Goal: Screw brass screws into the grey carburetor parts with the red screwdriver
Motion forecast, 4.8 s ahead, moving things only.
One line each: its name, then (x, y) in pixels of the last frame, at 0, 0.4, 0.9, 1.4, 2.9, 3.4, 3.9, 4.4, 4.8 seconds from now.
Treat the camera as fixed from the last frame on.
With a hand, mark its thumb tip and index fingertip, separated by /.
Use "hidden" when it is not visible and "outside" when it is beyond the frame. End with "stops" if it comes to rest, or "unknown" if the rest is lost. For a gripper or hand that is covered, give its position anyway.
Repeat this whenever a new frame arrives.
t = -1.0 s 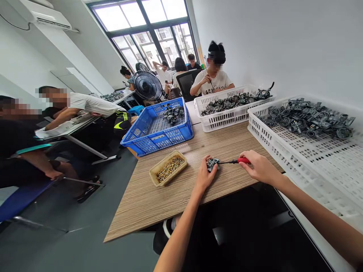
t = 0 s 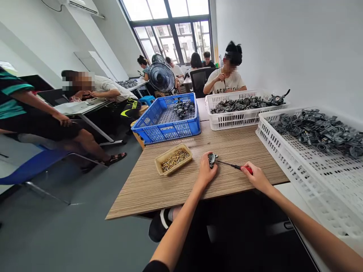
right hand: (242, 166)/(245, 171) (242, 170)/(244, 172) (242, 171)/(244, 171) (241, 170)/(242, 173) (248, 167)/(246, 162) stops

